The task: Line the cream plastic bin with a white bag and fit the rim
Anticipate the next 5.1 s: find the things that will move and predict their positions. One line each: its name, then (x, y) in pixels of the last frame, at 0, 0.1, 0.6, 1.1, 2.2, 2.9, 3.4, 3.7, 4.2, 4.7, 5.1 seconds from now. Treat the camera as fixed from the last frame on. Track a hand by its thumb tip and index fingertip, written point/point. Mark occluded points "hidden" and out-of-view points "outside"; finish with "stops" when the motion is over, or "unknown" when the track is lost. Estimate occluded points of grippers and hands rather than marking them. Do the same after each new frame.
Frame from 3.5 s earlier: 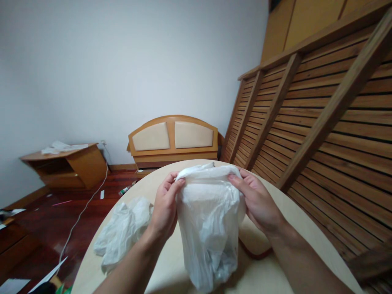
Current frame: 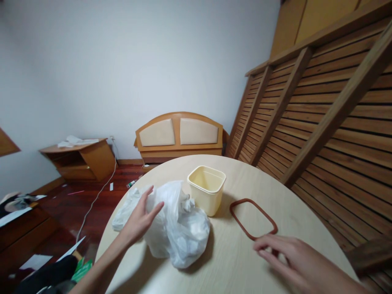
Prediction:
white plastic bag: (179, 227) (180, 228) (171, 239) (196, 222) (197, 155) (206, 165) (206, 166) (205, 169) (202, 165) (203, 164) (209, 166)
left hand: (161, 200)/(154, 188) (168, 211)/(161, 191) (156, 206)/(157, 196) (173, 204)/(172, 191) unknown
right hand: (266, 253)/(258, 250) (216, 239)/(205, 229) (196, 244)/(198, 240) (211, 233)/(213, 216) (220, 162)/(218, 153) (215, 175)/(215, 159) (215, 175)/(215, 161) (214, 171)/(214, 162) (216, 162)/(209, 162) (209, 191)/(210, 156) (209, 189)/(210, 161)

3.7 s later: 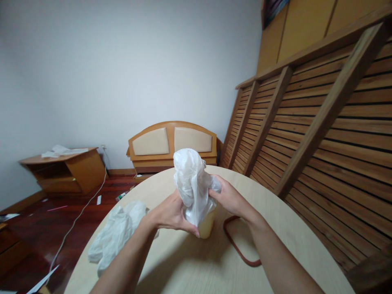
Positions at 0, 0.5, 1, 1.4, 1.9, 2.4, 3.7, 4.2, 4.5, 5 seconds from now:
white plastic bag: (194, 186) (191, 181) (191, 181) (198, 183) (200, 189) (199, 188) (207, 233) (207, 241) (204, 227) (202, 205)
left hand: (199, 232)/(204, 192) (197, 195)/(198, 186) (201, 203)/(201, 186) (200, 204)/(200, 193) (199, 201)/(202, 192) (194, 189)/(192, 175) (193, 191)/(191, 189) (201, 206)/(193, 186) (175, 192)/(174, 188) (179, 187)/(181, 185)
right hand: (204, 188)/(203, 178) (205, 179)/(199, 178) (197, 213)/(200, 172) (197, 211)/(199, 176) (203, 193)/(199, 191) (196, 207)/(194, 194) (219, 230)/(216, 216) (202, 208)/(208, 209) (228, 173)/(231, 173) (218, 193)/(218, 194)

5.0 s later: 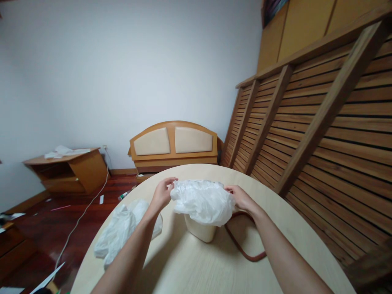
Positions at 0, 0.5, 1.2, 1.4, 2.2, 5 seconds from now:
white plastic bag: (203, 203) (210, 210) (204, 217) (203, 222) (201, 227) (205, 228)
left hand: (180, 185)/(182, 184) (189, 212)/(188, 217) (203, 235)/(195, 198) (197, 246)/(199, 218) (191, 235)/(187, 195) unknown
right hand: (218, 191)/(218, 191) (222, 197)/(220, 199) (205, 232)/(219, 187) (209, 243)/(206, 204) (204, 232)/(217, 189) (266, 224)/(253, 215)

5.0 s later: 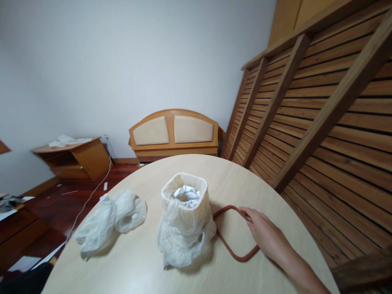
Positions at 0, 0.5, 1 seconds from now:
brown plastic bin rim: (236, 234) (239, 234) (231, 190)
right hand: (251, 220)/(239, 210) (254, 218)/(243, 210) (234, 173)/(226, 167)

